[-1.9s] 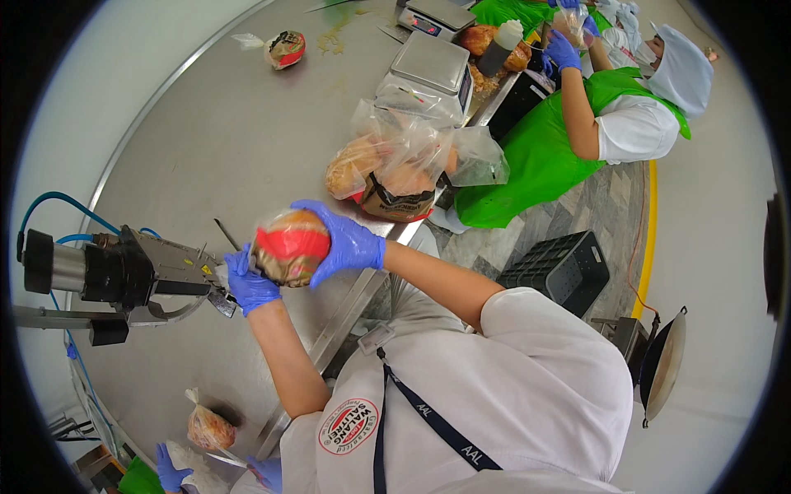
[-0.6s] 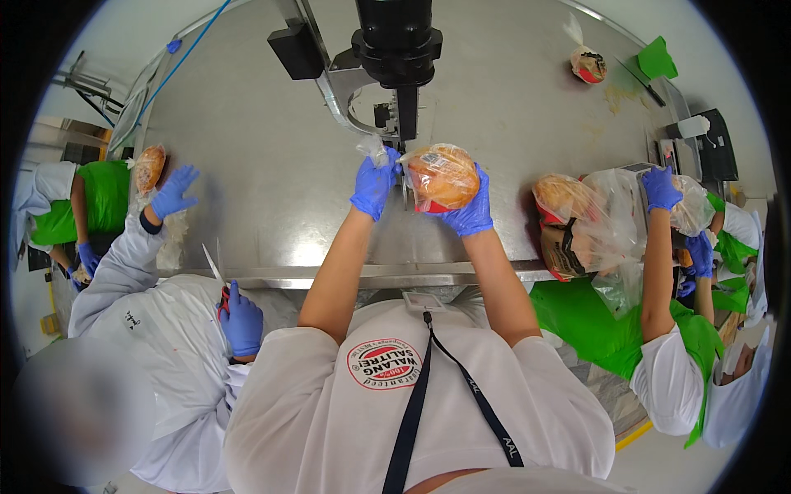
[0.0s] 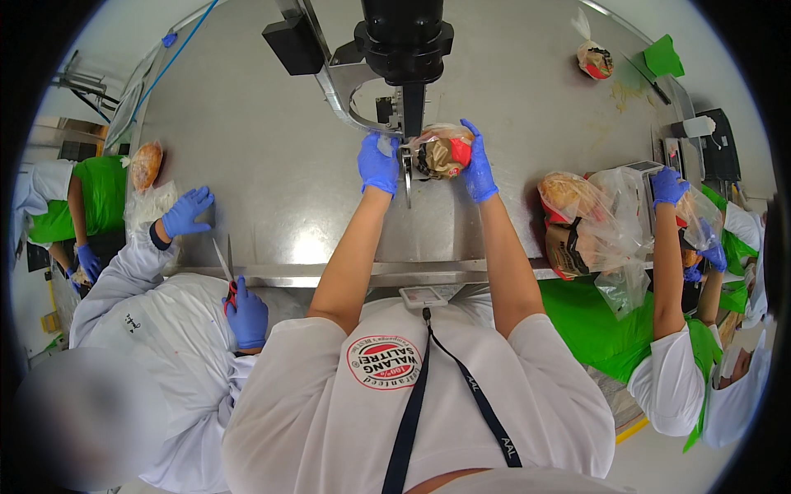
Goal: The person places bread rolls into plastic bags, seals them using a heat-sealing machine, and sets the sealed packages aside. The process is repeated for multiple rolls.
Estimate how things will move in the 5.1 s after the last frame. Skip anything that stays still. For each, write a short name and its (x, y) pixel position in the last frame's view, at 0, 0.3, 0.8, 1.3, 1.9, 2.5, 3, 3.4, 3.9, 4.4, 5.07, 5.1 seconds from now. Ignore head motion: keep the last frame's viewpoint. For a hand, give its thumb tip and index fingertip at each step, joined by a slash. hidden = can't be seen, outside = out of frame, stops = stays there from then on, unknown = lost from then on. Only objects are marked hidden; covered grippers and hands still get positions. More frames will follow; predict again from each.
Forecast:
bread roll in printed plastic bag: (444, 152) (443, 165) (453, 142) (322, 222) (247, 256) stops
bread roll in printed plastic bag: (567, 196) (567, 196) (567, 196) (561, 193) (525, 190) (460, 192) (453, 194) (465, 210) (472, 216) (457, 210) (465, 229) (468, 230)
left hand: (394, 139)/(381, 135) (397, 142)/(388, 137) (388, 141)/(391, 140) (248, 189)/(253, 188) (452, 240)/(455, 231) (451, 220)/(446, 228) (422, 217)/(419, 203) (453, 179)/(446, 183) (454, 178)/(454, 183) (436, 181)/(437, 185) (448, 165)/(452, 185) (452, 165)/(457, 185)
right hand: (479, 135)/(462, 126) (478, 147)/(454, 150) (462, 138)/(443, 117) (576, 187)/(603, 186) (583, 180)/(568, 178) (502, 217)/(509, 195) (494, 205)/(496, 181) (504, 214)/(506, 190) (512, 218)/(506, 195) (494, 221)/(491, 199) (500, 237)/(509, 205) (503, 238)/(513, 206)

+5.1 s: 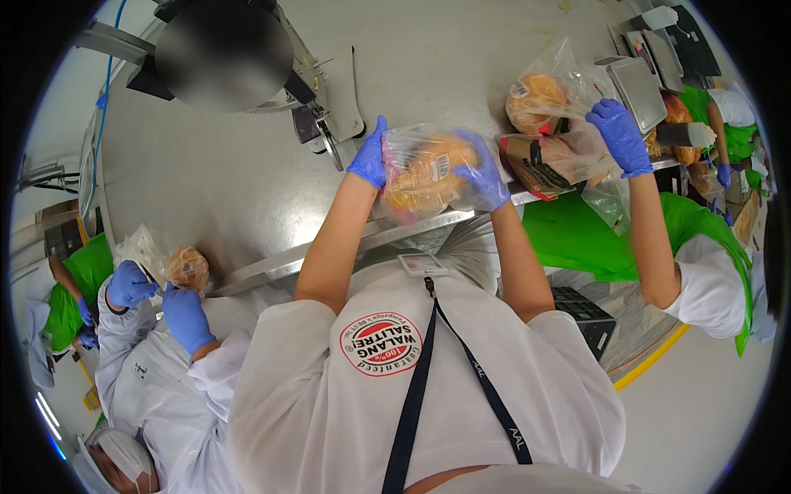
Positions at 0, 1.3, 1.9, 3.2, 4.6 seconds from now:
bread roll in printed plastic bag: (428, 174) (382, 183) (391, 164) (411, 170) (395, 167)
left hand: (382, 114)/(393, 132) (468, 104)/(455, 104) (382, 59)/(381, 80) (427, 172)/(413, 139) (374, 176)/(380, 159)
right hand: (455, 171)/(458, 134) (401, 164)/(397, 153) (456, 199)/(453, 172) (404, 158)/(398, 136) (388, 195)/(381, 176)

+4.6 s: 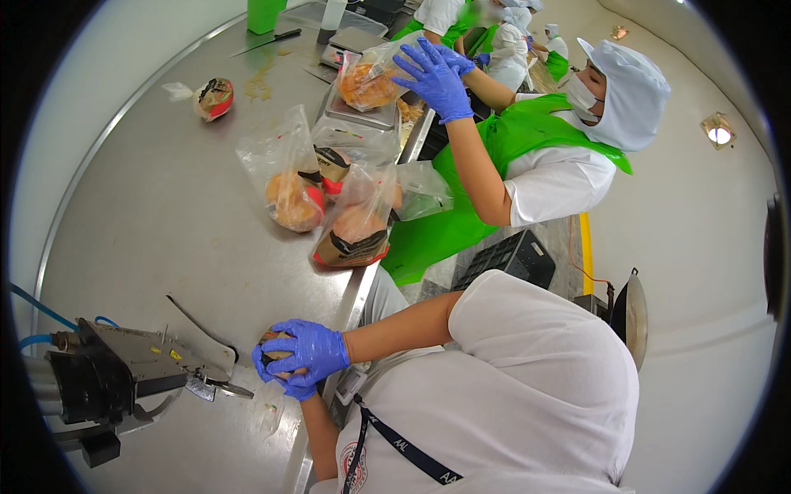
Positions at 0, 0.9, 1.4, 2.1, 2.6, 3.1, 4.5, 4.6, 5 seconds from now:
bread roll in printed plastic bag: (279, 350) (309, 338) (294, 306) (267, 382) (240, 380) (212, 360) outside outside outside
bread roll in printed plastic bag: (295, 200) (295, 200) (295, 200) (295, 200) (295, 200) (295, 200) (297, 205) (301, 210) (273, 322)
left hand: (275, 365)/(267, 348) (220, 324)/(236, 333) (180, 326)/(204, 340) (196, 350)/(212, 367) (211, 370)/(218, 368) (194, 371)/(190, 373) outside (217, 482)/(200, 480) (281, 334)/(285, 325)
right hand: (293, 378)/(276, 373) (298, 321)/(270, 318) (308, 300)/(281, 315) (307, 343)/(274, 254) (260, 321)/(240, 318) (217, 324)/(208, 305) (265, 187)/(278, 174) (257, 194)/(267, 187) (285, 277)/(269, 286)

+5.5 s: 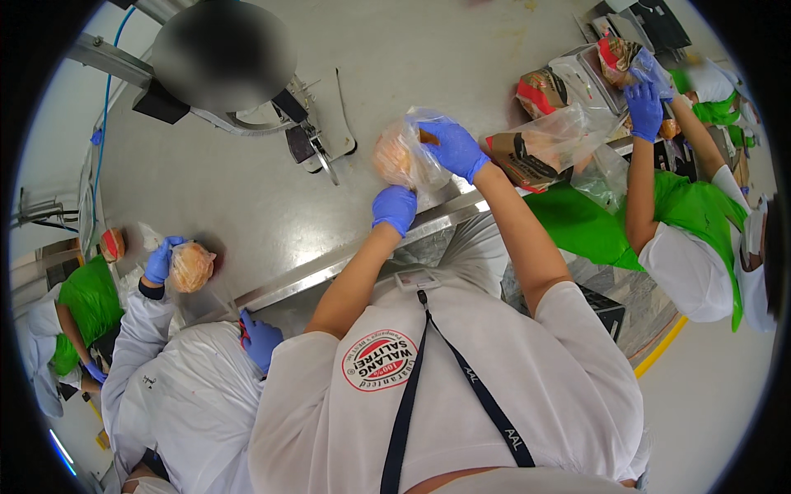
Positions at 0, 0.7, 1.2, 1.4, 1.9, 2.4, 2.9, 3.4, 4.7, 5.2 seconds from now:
bread roll in printed plastic bag: (404, 154) (410, 143) (419, 174) (423, 178) (417, 181) (408, 172) (387, 159) (395, 157) (399, 157) (409, 147)
left hand: (412, 190)/(408, 197) (372, 131)/(389, 131) (389, 148)/(389, 150) (390, 148)/(390, 152) (359, 129)/(371, 136) (395, 183)/(379, 182) (467, 165)/(457, 153) (363, 88)/(377, 99) (402, 153)/(391, 135) (389, 149)/(391, 141)
right hand: (420, 145)/(412, 123) (432, 152)/(424, 128) (437, 180)/(435, 136) (440, 186)/(434, 139) (434, 189)/(436, 152) (428, 162)/(420, 163) (427, 171)/(422, 160) (436, 184)/(433, 169) (395, 154)/(392, 133) (381, 185)/(379, 157)

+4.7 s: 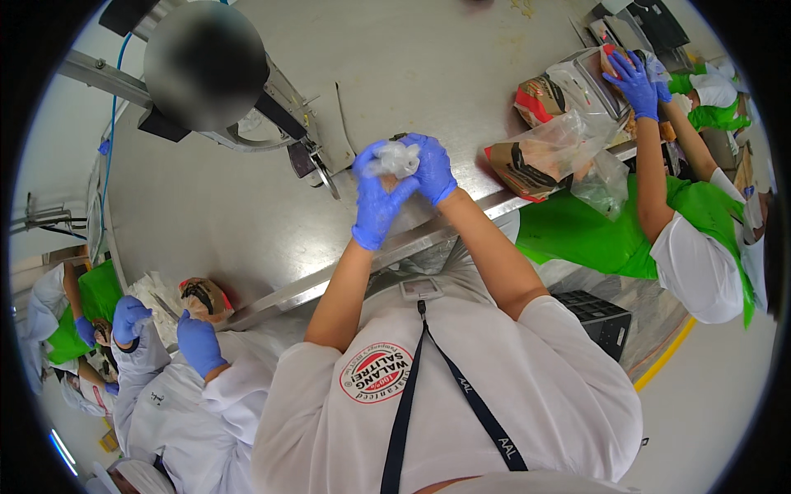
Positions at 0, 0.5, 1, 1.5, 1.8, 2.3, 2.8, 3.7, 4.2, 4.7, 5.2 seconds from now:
bread roll in printed plastic bag: (397, 170) (401, 154) (390, 159) (384, 169) (399, 176) (416, 144) (407, 207) (318, 146) (322, 142) (351, 139) (220, 243)
left hand: (399, 166)/(388, 149) (388, 162)/(390, 154) (378, 159)/(380, 156) (373, 164)/(376, 163) (351, 144)/(358, 154) (352, 123)/(365, 126) (331, 141)/(334, 158) (302, 151)/(301, 146) (304, 151)/(301, 148) (261, 181)/(266, 184) (187, 234)/(190, 232)
right hand: (394, 167)/(390, 146) (380, 199)/(377, 171) (390, 168)/(383, 151) (384, 174)/(377, 153) (418, 202)/(414, 146) (426, 180)/(447, 107) (420, 205)/(433, 110) (368, 108)/(341, 118) (370, 116)/(346, 124) (356, 136)/(335, 139) (541, 121)/(560, 135)

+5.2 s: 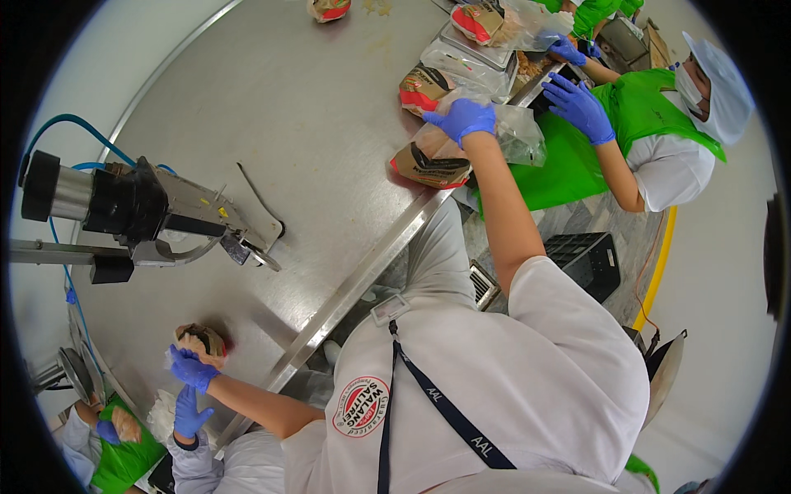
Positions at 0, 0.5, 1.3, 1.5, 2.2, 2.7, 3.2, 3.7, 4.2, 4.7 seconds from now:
bread roll in printed plastic bag: (201, 346) (200, 401) stops
bread roll in printed plastic bag: (431, 158) (323, 183) (334, 220) (340, 225) (331, 240) (328, 223) (326, 224) (329, 220) (350, 195) (350, 207)
left hand: (173, 348)/(175, 345) (306, 233)/(299, 227) (297, 189)/(297, 192) (290, 192)/(302, 201) (330, 192)/(324, 196) (293, 200)/(296, 193) (314, 198)/(307, 186) (334, 217)/(313, 193) (333, 192)/(331, 189) (358, 206)/(352, 197)
right hand: (432, 112)/(457, 115) (391, 160)/(390, 175) (353, 202)/(343, 189) (360, 189)/(351, 192) (363, 217)/(353, 203) (344, 214)/(333, 183) (317, 216)/(320, 166) (314, 220)/(296, 209) (357, 170)/(350, 165) (343, 191)/(342, 182)

